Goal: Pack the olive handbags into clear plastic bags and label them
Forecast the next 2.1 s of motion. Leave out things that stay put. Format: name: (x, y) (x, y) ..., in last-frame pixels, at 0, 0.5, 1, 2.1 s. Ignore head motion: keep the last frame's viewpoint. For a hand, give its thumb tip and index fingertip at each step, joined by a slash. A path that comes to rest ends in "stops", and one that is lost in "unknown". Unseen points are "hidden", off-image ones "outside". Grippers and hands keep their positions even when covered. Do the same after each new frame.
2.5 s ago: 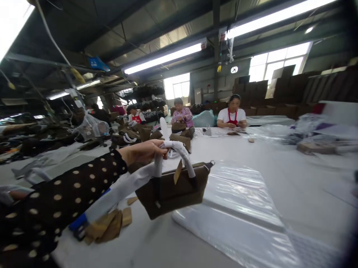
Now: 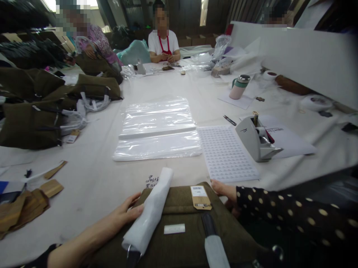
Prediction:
olive handbag with white-wrapped handles: (176, 229) (163, 172) (162, 177) (163, 168)
left hand: (141, 200)/(142, 191) (140, 183)/(119, 164) (143, 189)/(153, 176) (148, 143)/(146, 144)
right hand: (207, 178)/(208, 172) (177, 166)/(184, 143) (180, 167)/(181, 150) (175, 144)/(175, 143)

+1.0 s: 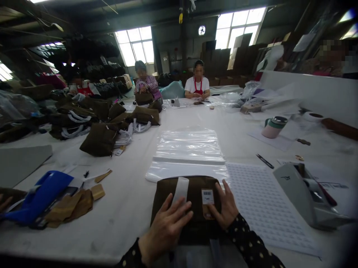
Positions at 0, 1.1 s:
olive handbag with white-wrapped handles: (189, 208) (189, 198)
left hand: (176, 217)/(190, 207) (178, 168)/(176, 168)
right hand: (211, 203)/(215, 185) (204, 175)/(204, 174)

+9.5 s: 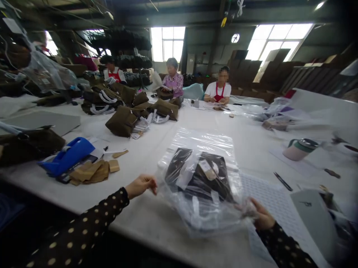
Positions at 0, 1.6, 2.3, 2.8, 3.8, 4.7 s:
olive handbag with white-wrapped handles: (199, 177) (195, 183) (197, 182) (194, 180) (199, 162) hidden
clear plastic bag: (201, 190) (195, 197) (199, 201) (198, 199) (203, 166) hidden
small white label sticker: hidden hidden hidden hidden (275, 178) (301, 181)
left hand: (157, 179)/(157, 188) (221, 266)/(212, 253) (220, 191)/(223, 177) (223, 205)/(229, 188) (280, 181)/(274, 175) (308, 181)/(304, 177)
right hand: (250, 202)/(250, 206) (203, 184)/(203, 175) (217, 215)/(232, 197) outside (276, 217)/(280, 209) (303, 184)/(300, 182)

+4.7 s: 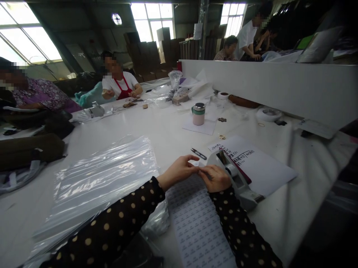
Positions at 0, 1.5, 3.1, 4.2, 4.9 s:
small white label sticker: (199, 169) outside hidden hidden hidden
left hand: (200, 169)/(199, 161) outside unknown
right hand: (201, 171)/(199, 169) outside unknown

